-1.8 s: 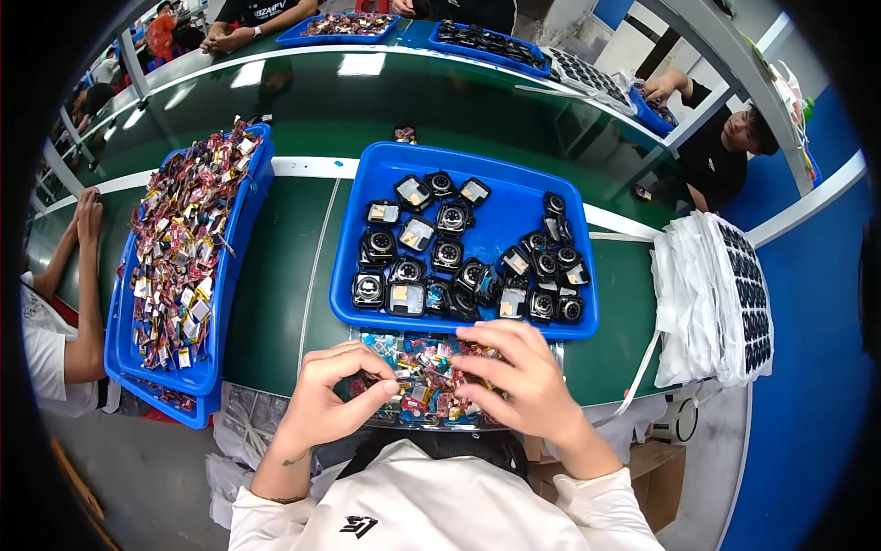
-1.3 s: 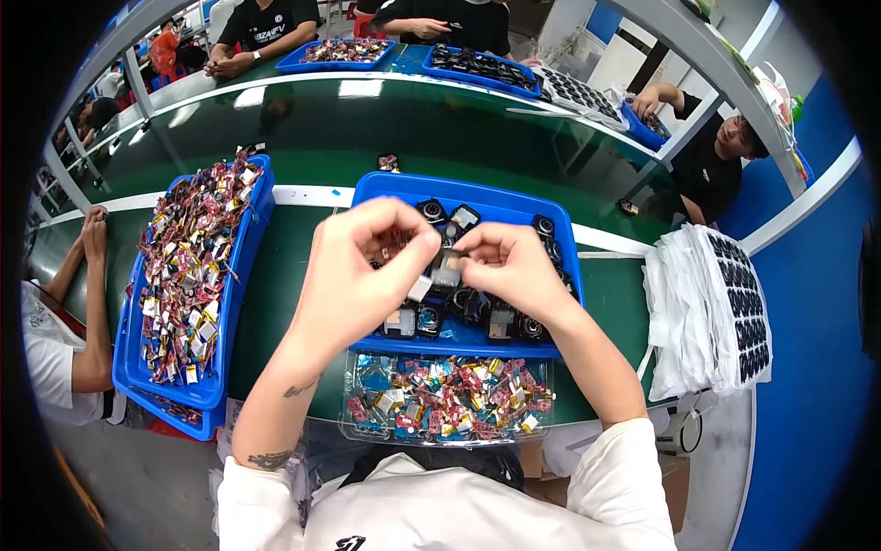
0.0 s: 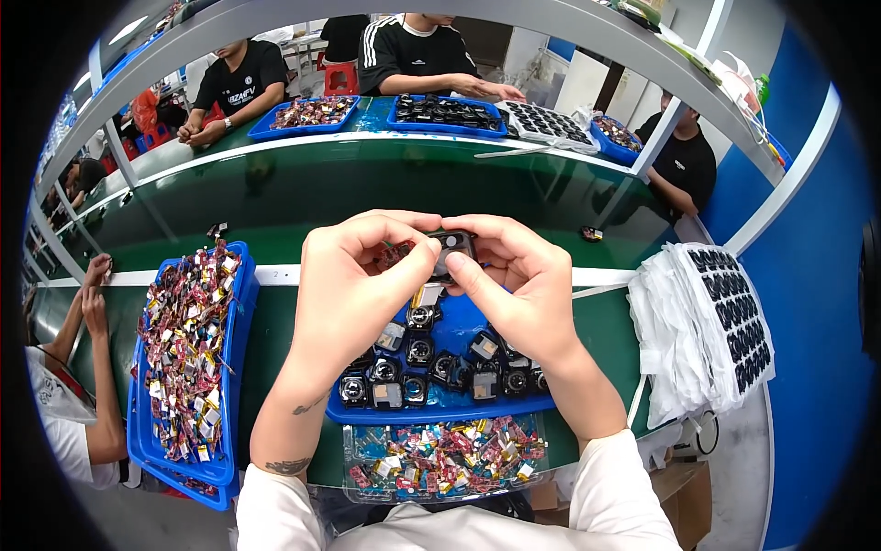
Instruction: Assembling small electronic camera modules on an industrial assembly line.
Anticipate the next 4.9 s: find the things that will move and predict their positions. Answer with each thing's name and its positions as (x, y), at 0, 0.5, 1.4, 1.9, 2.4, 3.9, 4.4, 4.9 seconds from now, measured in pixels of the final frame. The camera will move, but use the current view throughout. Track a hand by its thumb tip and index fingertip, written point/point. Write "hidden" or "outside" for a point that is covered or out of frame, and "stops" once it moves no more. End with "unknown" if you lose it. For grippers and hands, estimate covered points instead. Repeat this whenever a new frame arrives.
red circuit board with battery: (392, 253) (404, 256) (458, 247) (460, 235) (487, 220) (517, 231) stops
black camera housing: (453, 252) (452, 247) (478, 247) (471, 240) (489, 219) (510, 233) stops
red circuit board with battery: hidden hidden hidden hidden hidden (424, 313) (451, 291) (450, 281)
left hand: (430, 244)/(434, 245) (437, 252)/(436, 245) (451, 264)/(453, 262) (442, 242)/(421, 237) (434, 213)/(407, 254) (442, 273)/(426, 276) (439, 281)/(429, 286) (454, 295)/(439, 281)
right hand: (448, 259)/(443, 223) (462, 246)/(460, 227) (473, 246)/(467, 222) (467, 241)/(466, 218) (473, 214)/(474, 212) (445, 317)/(445, 305) (471, 299)/(477, 286) (473, 306)/(463, 266)

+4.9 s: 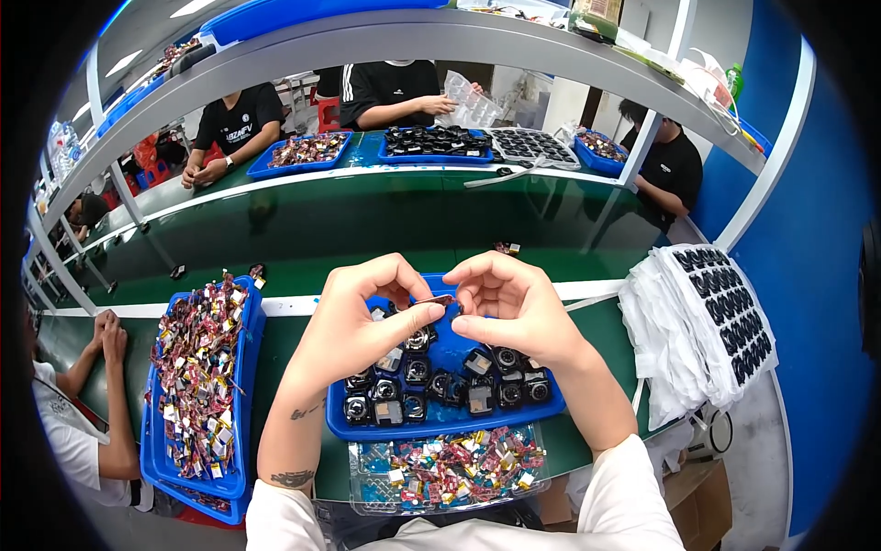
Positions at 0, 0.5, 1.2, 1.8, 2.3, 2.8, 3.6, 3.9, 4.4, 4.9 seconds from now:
red circuit board with battery: (435, 302) (417, 304) (402, 296) (405, 300) (399, 301) (388, 290) (411, 303) (415, 304) (419, 304) (451, 278)
black camera housing: hidden hidden hidden hidden hidden hidden (452, 300) (451, 302) (452, 303) (467, 283)
left hand: (440, 314)/(426, 302) (426, 311)/(410, 305) (433, 301)/(427, 303) (436, 303)/(435, 302) (439, 305)/(430, 308) (421, 290)/(417, 292) (430, 298)/(427, 294) (432, 298)/(428, 294) (433, 296)/(430, 292) (439, 293)/(433, 281)
right hand: (457, 322)/(447, 287) (454, 312)/(454, 297) (465, 291)/(454, 289) (466, 295)/(458, 305) (465, 288)/(458, 297) (485, 314)/(466, 297) (445, 315)/(441, 280) (443, 320)/(436, 282) (444, 313)/(433, 283) (475, 275)/(460, 255)

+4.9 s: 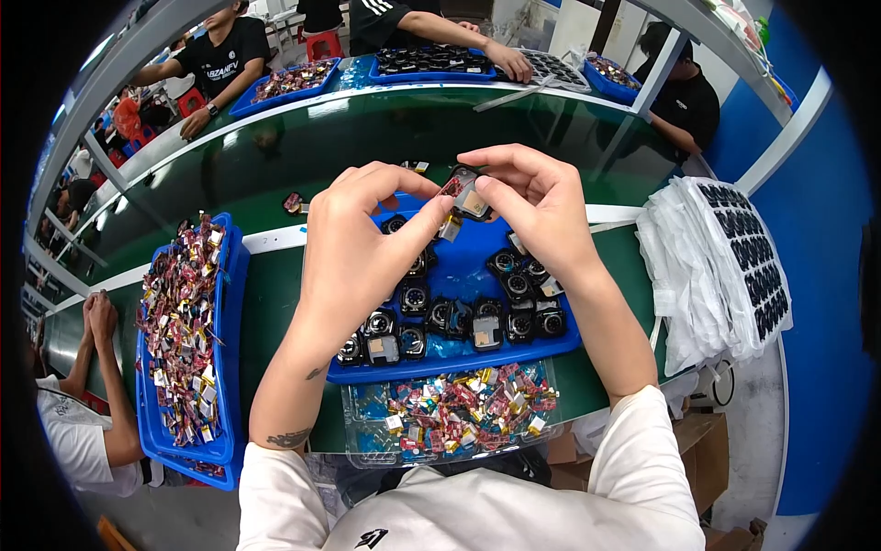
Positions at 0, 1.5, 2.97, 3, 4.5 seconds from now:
red circuit board with battery: (452, 187) (567, 175) hidden hidden hidden
black camera housing: (471, 193) (566, 176) hidden hidden hidden
red circuit board with battery: hidden hidden (456, 240) (457, 232) (401, 223)
left hand: (437, 204)/(429, 191) (398, 148)/(393, 146) (418, 249)/(416, 242) (417, 246)/(416, 238) (434, 228)/(426, 228)
right hand: (480, 183)/(461, 161) (576, 170)/(586, 174) (465, 252)/(468, 236) (466, 244)/(469, 230) (471, 204)/(467, 212)

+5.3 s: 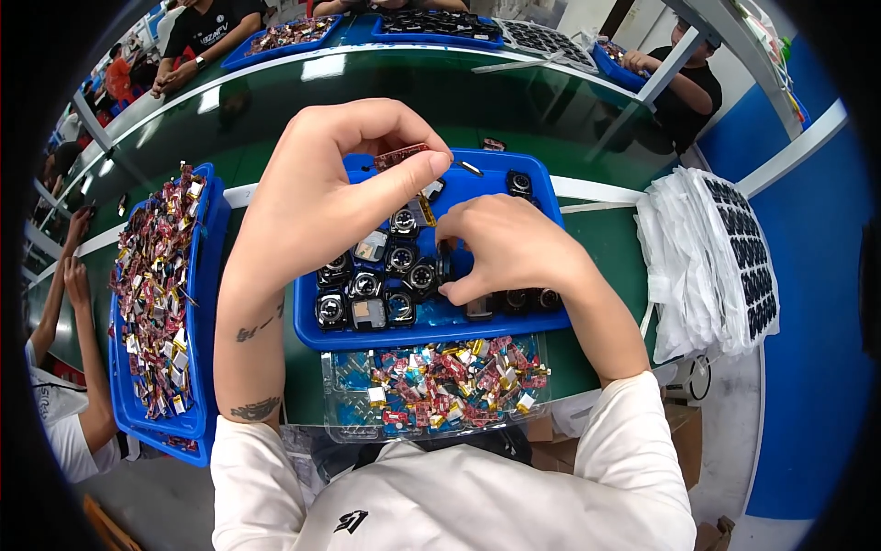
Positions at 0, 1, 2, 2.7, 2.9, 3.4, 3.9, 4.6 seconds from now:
red circuit board with battery: (401, 157) (443, 153) (440, 152) (467, 120) (470, 120) (479, 129) (568, 165) (505, 176)
black camera housing: hidden (479, 162) (473, 148) (488, 129) (485, 121) (488, 130) (566, 162) (503, 176)
left hand: (442, 167)/(429, 164) (434, 161)/(427, 161) (434, 166)/(433, 165) (452, 174)/(444, 174) (462, 168)/(455, 173) (451, 157)/(440, 147) (415, 104)/(416, 119) (438, 105)/(430, 155)
right hand: (458, 290)/(453, 247) (461, 167)/(464, 140) (458, 173)/(446, 154) (481, 155)/(475, 141) (480, 162)/(480, 149) (501, 145)/(496, 131) (576, 156)/(575, 158) (439, 409)/(410, 395)

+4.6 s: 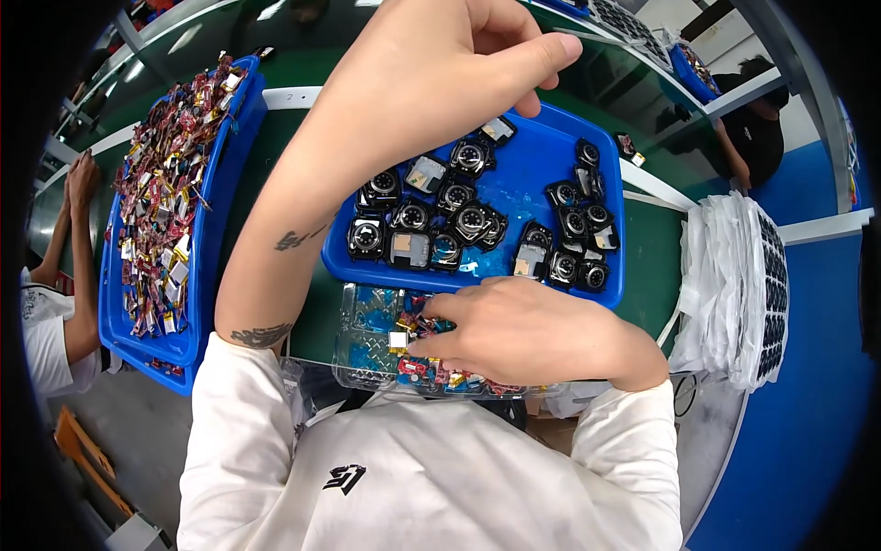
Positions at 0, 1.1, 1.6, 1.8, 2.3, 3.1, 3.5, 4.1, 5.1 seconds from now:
red circuit board with battery: hidden (611, 127) (598, 148) (593, 129) (607, 134) (615, 126) (572, 82) (556, 111) (586, 126)
red circuit board with battery: hidden (537, 107) (550, 211) (531, 220) (484, 244) stops
left hand: (579, 45)/(546, 93) (555, 138)/(583, 68) (535, 214)/(557, 183) (575, 164)/(567, 140) (590, 126)/(574, 121) (600, 136)/(579, 124) (568, 85)/(546, 86) (570, 129)/(561, 104) (573, 121)/(560, 121)
right hand: (463, 369)/(433, 347) (621, 149)/(604, 97) (618, 144)/(628, 121) (602, 135)/(622, 100) (608, 134)/(626, 92) (624, 147)/(658, 127) (591, 132)/(625, 114) (588, 134)/(596, 114) (618, 134)/(621, 124)

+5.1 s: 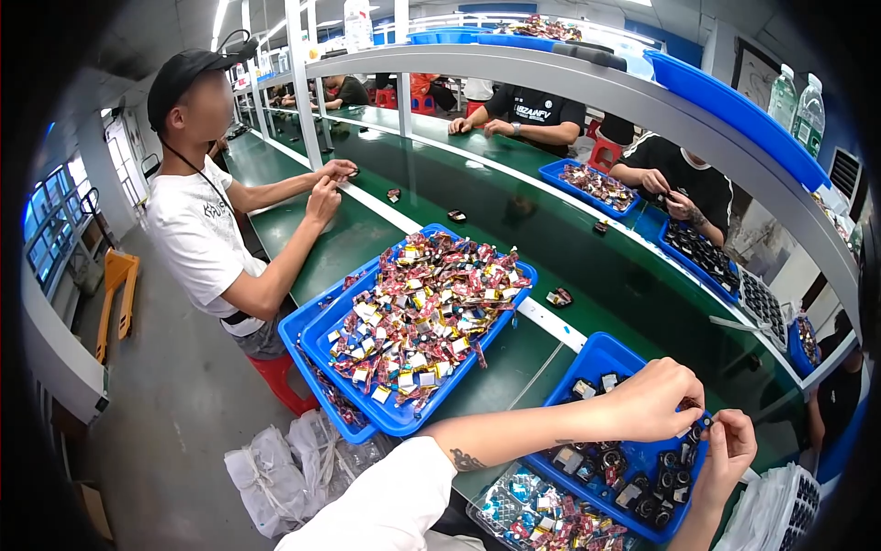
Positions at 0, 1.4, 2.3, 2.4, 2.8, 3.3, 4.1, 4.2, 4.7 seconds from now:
red circuit board with battery: (699, 417) (689, 413) (671, 401) (670, 402) (668, 401) (673, 406) (695, 411) (695, 409) (720, 388)
black camera housing: (629, 496) (622, 490) (694, 416) (694, 418) (695, 419) (703, 416) (711, 416) (709, 416) (723, 388)
left hand: (694, 415)/(687, 413) (697, 425)/(694, 420) (680, 408)/(680, 402) (678, 410)/(678, 403) (675, 407)/(675, 400) (681, 413)/(682, 405) (684, 411)/(679, 401) (684, 409)/(677, 398) (698, 373)/(678, 376)
right hand: (715, 424)/(719, 418) (622, 493)/(633, 478) (686, 414)/(688, 394) (686, 415)/(688, 394) (680, 420)/(684, 395) (693, 413)/(695, 394) (700, 418)/(708, 409) (698, 418)/(705, 408) (724, 384)/(722, 385)

